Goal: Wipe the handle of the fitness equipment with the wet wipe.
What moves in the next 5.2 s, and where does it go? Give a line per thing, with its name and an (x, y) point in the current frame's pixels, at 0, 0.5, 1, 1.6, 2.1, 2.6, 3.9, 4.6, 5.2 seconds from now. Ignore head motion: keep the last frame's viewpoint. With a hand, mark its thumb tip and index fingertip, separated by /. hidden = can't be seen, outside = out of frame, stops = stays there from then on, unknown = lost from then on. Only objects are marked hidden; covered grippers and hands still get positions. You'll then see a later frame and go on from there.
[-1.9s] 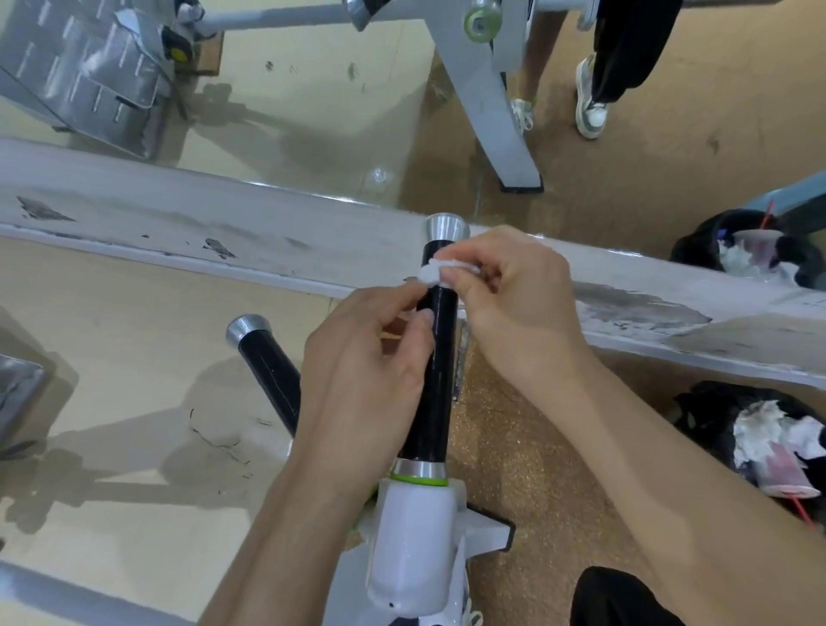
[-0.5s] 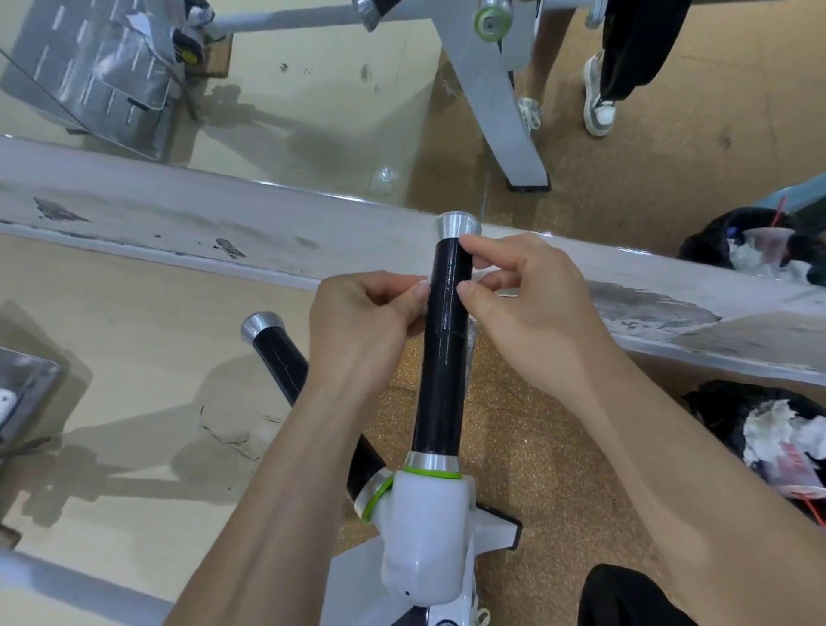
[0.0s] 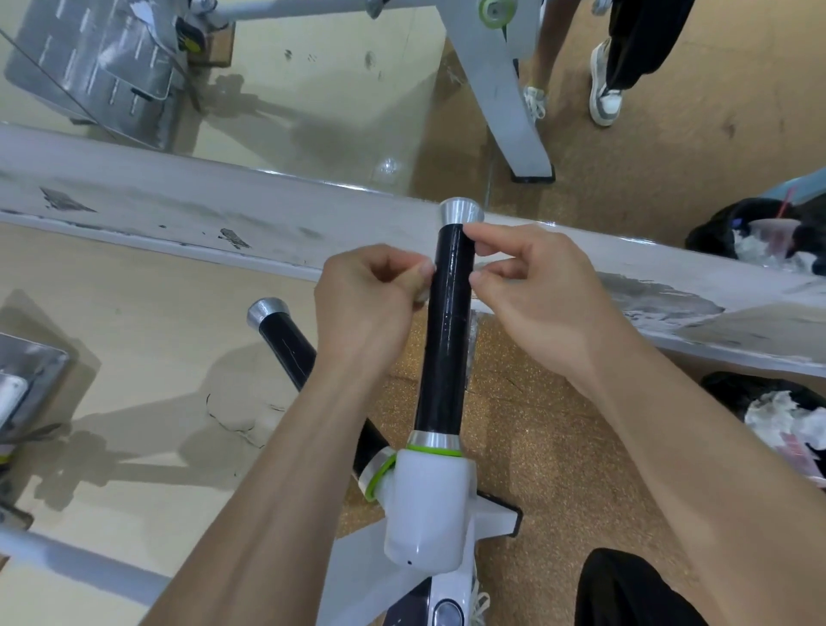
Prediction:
white wet wipe: hidden (478, 295) (478, 301) (437, 234) (431, 252) (429, 283) (429, 399) (466, 432) (475, 342)
left hand: (431, 262)/(438, 269) (433, 234)/(434, 232) (431, 257)/(432, 264) (433, 241)/(434, 236) (431, 254)/(434, 251) (425, 287)/(433, 286) (426, 386)/(418, 398) (449, 431)/(435, 385) (447, 426)/(438, 386)
right hand: (477, 266)/(446, 227) (474, 307)/(469, 257) (472, 310)/(465, 263) (471, 293)/(467, 250) (463, 297)/(461, 242) (459, 328)/(455, 261) (470, 400)/(466, 343) (466, 440)/(461, 418) (475, 357)/(472, 351)

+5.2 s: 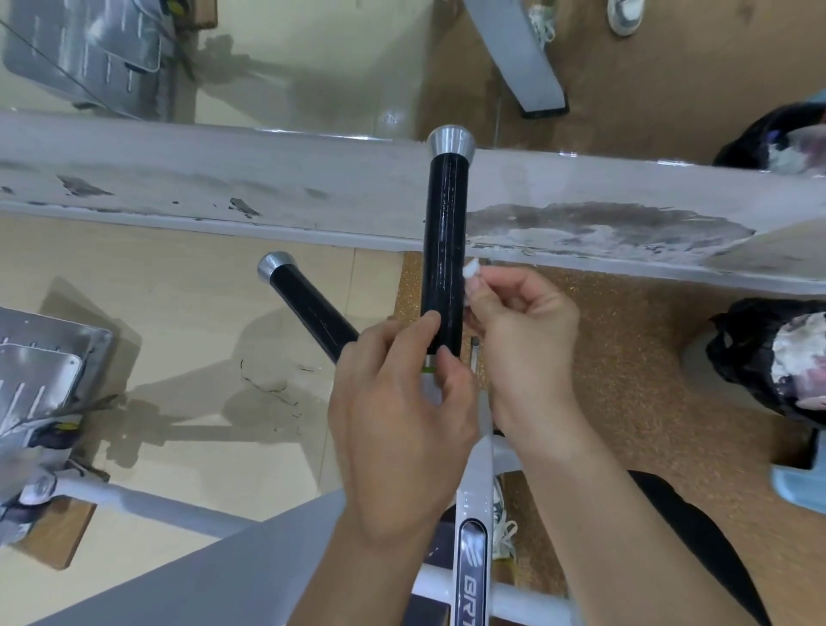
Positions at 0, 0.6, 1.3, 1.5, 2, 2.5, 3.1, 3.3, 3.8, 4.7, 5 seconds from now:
white wet wipe: (471, 270) (465, 242) (432, 121) (434, 141) (396, 202) (339, 291) (318, 303) (314, 301) (343, 371) (370, 349) (348, 381)
left hand: (443, 345)/(435, 312) (459, 310)/(440, 322) (457, 311)/(442, 330) (456, 307)/(442, 331) (424, 291)/(436, 315) (331, 286)/(353, 289) (265, 321)/(241, 321) (250, 347)/(220, 326) (339, 412)/(355, 431) (365, 342)/(382, 341) (353, 389)/(352, 352)
right hand: (472, 284)/(468, 279) (465, 247)/(467, 248) (438, 107)/(441, 107) (442, 138)/(436, 144) (416, 169)/(414, 182) (323, 260)/(312, 272) (368, 269)/(369, 280) (388, 239)/(386, 243) (374, 328)/(339, 332) (392, 367)/(366, 344) (345, 367)/(346, 366)

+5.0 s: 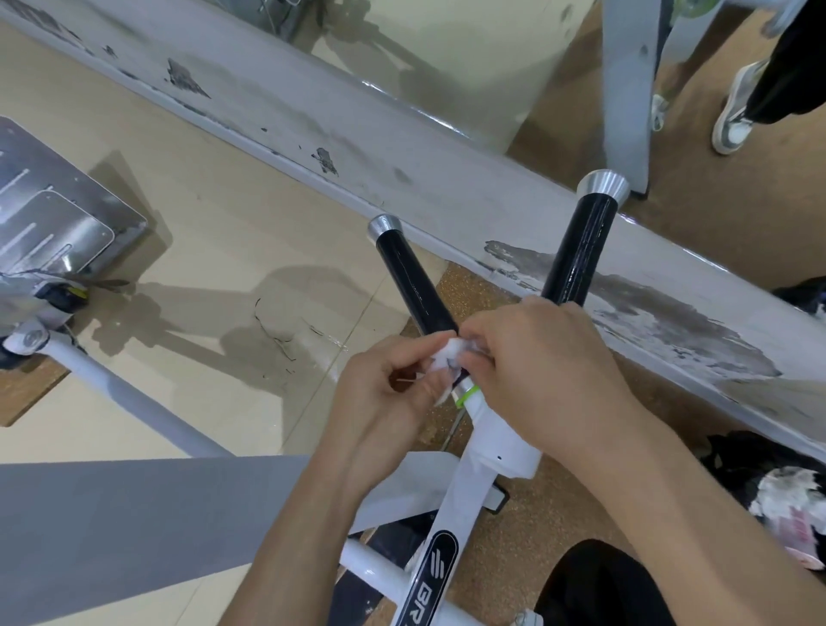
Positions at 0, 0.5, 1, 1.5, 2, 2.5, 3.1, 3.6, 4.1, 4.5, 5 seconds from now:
white wet wipe: (450, 358) (446, 354) (443, 333) (437, 323) (405, 254) (409, 245) (383, 209) (417, 243) (412, 232) (408, 224) (415, 232)
left hand: (450, 366)/(465, 333) (475, 349)/(470, 336) (462, 347)/(473, 307) (451, 317)/(460, 310) (413, 243)/(415, 254) (414, 242)/(413, 245) (379, 196)/(384, 198) (409, 222)/(391, 236) (389, 227)/(399, 173) (394, 252)/(391, 219) (394, 251)/(393, 221)
right hand: (457, 344)/(453, 343) (487, 349)/(472, 354) (468, 340)/(441, 350) (445, 344)/(445, 328) (421, 343)/(439, 329) (423, 338)/(431, 324) (420, 332)/(429, 316) (452, 306)/(430, 298) (396, 225)/(411, 239) (407, 232)/(405, 219) (411, 236)/(408, 236)

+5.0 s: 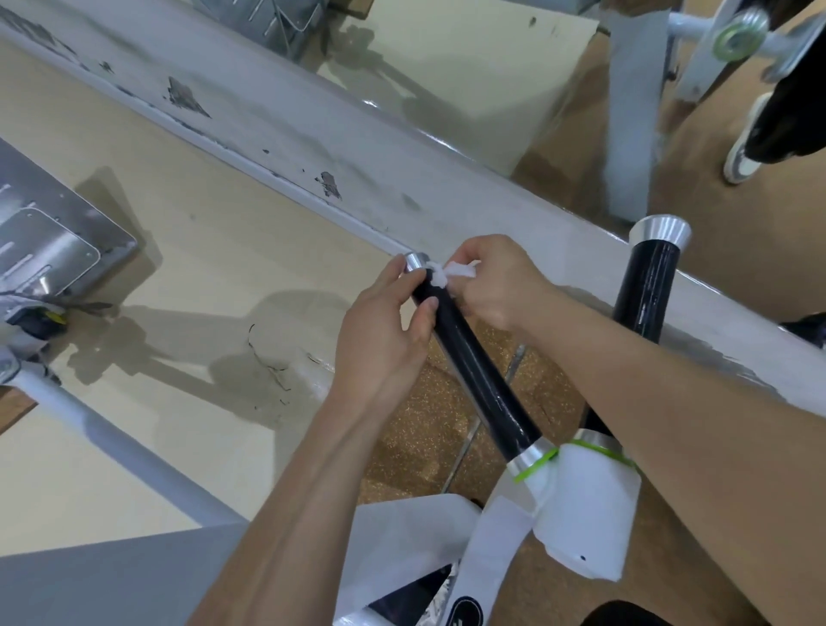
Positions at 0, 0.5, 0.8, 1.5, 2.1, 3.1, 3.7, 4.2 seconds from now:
white wet wipe: (450, 272) (475, 317) (489, 340) (522, 390) (560, 419) (496, 447) (494, 437) (467, 407)
left hand: (432, 295)/(428, 261) (430, 296)/(426, 264) (432, 307)/(445, 283) (466, 343)/(480, 318) (538, 406)/(572, 391) (491, 439)/(496, 445) (490, 434)/(486, 427) (465, 400)/(455, 388)
right hand: (446, 277)/(443, 277) (481, 314)/(471, 315) (491, 332)/(489, 346) (533, 385)/(543, 405) (542, 407)/(573, 441) (578, 439)/(533, 438) (568, 451)/(529, 434) (521, 466)/(521, 441)

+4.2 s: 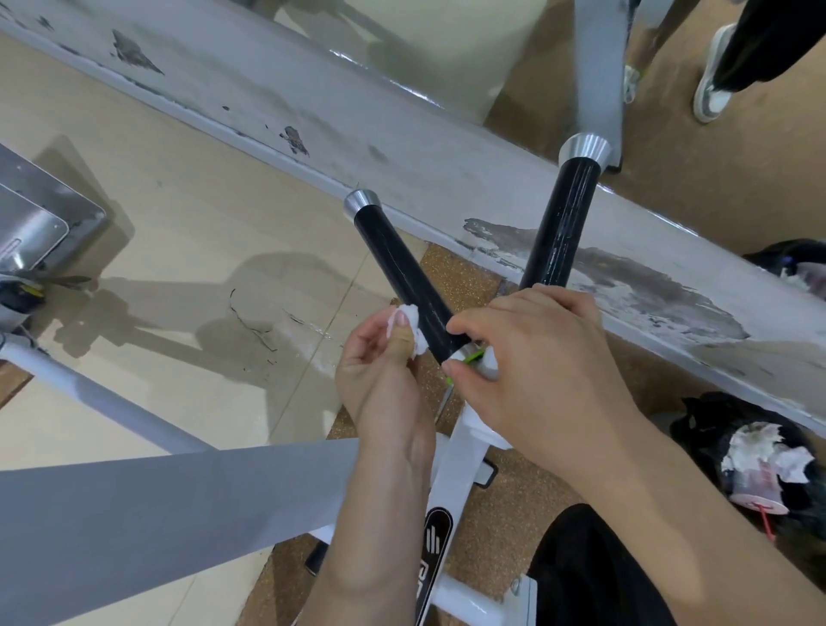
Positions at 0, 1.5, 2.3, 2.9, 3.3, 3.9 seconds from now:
white wet wipe: (409, 325) (381, 260) hidden hidden hidden hidden
left hand: (407, 319)/(397, 309) (383, 265)/(382, 258) (366, 183)/(361, 187) (351, 184)/(343, 204) (380, 190)/(379, 209) (431, 244)/(423, 255)
right hand: (445, 363)/(449, 345) (393, 302)/(394, 250) (395, 300)/(395, 254) (414, 286)/(420, 266) (532, 248)/(549, 178) (538, 233)/(539, 193)

